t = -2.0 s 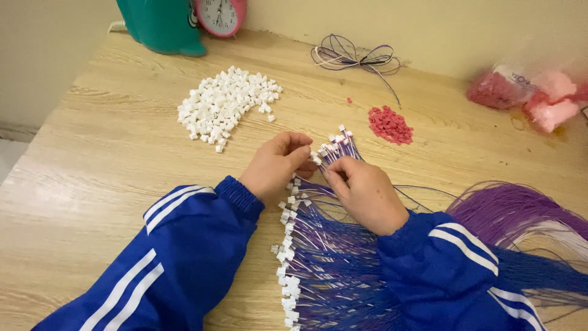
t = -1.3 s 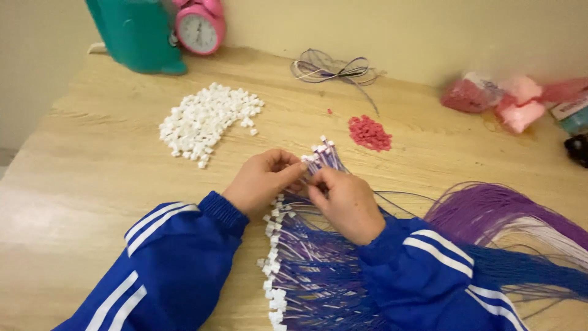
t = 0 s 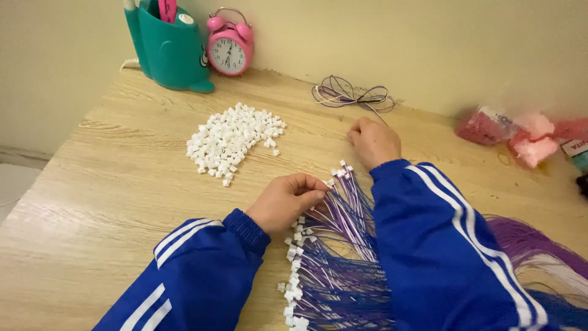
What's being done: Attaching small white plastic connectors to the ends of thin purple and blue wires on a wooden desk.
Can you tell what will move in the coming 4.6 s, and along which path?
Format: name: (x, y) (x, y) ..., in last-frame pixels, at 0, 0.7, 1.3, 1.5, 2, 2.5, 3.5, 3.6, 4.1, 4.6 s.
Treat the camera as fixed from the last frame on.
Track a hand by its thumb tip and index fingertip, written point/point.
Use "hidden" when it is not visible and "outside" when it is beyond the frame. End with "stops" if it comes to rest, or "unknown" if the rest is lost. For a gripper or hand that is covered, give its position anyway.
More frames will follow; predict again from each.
right hand: (350, 133)/(354, 133) (329, 209)/(336, 183) (324, 205)/(333, 192) (328, 206)/(334, 203) (329, 206)/(333, 203) stops

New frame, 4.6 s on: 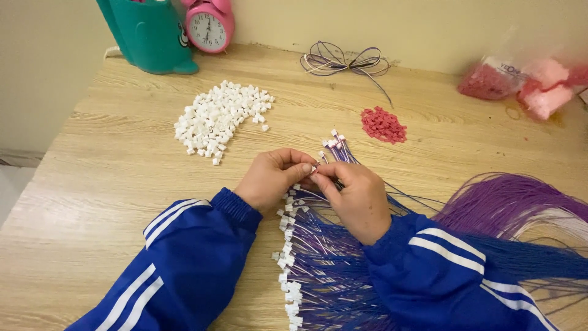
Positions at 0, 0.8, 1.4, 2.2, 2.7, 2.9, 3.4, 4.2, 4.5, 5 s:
right hand: (316, 175)/(316, 171) (322, 168)/(320, 163) (322, 180)/(325, 180) (379, 138)/(376, 133) (364, 127)/(365, 126) (364, 124)/(368, 126) (380, 124)/(382, 125) (334, 157)/(333, 148) (315, 174)/(314, 171) (317, 174)/(318, 173)

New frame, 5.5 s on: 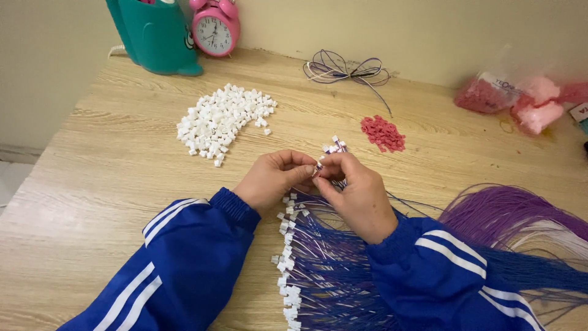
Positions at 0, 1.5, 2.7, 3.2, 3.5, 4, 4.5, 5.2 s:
right hand: (319, 180)/(321, 164) (320, 179)/(319, 165) (319, 178)/(316, 177) stops

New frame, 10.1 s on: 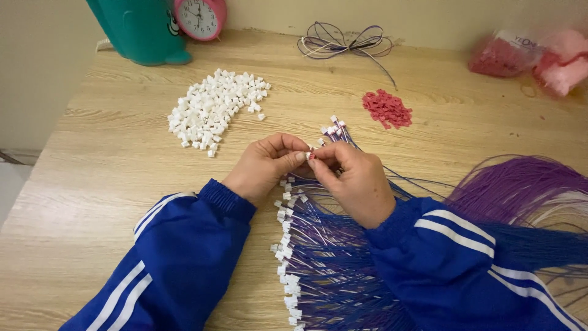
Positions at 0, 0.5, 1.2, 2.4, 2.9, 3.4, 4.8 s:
left hand: (311, 157)/(310, 148) (309, 155)/(308, 147) (310, 156)/(308, 148) (310, 155)/(307, 143) (304, 148)/(307, 133) (297, 148)/(305, 134) (308, 149)/(312, 142)
right hand: (313, 162)/(314, 157) (314, 160)/(317, 156) (314, 162)/(312, 159) (319, 160)/(313, 154) (310, 166)/(301, 161) (310, 177)/(315, 176) (385, 124)/(391, 126)

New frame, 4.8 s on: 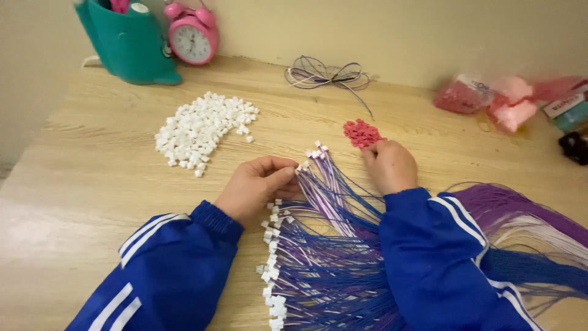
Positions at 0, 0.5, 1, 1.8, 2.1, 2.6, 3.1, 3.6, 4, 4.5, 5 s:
right hand: (365, 150)/(369, 152) (321, 169)/(318, 166) (309, 167)/(306, 172) (303, 172)/(300, 173) (305, 171)/(303, 171) (300, 185)/(301, 174) (299, 180)/(300, 171) stops

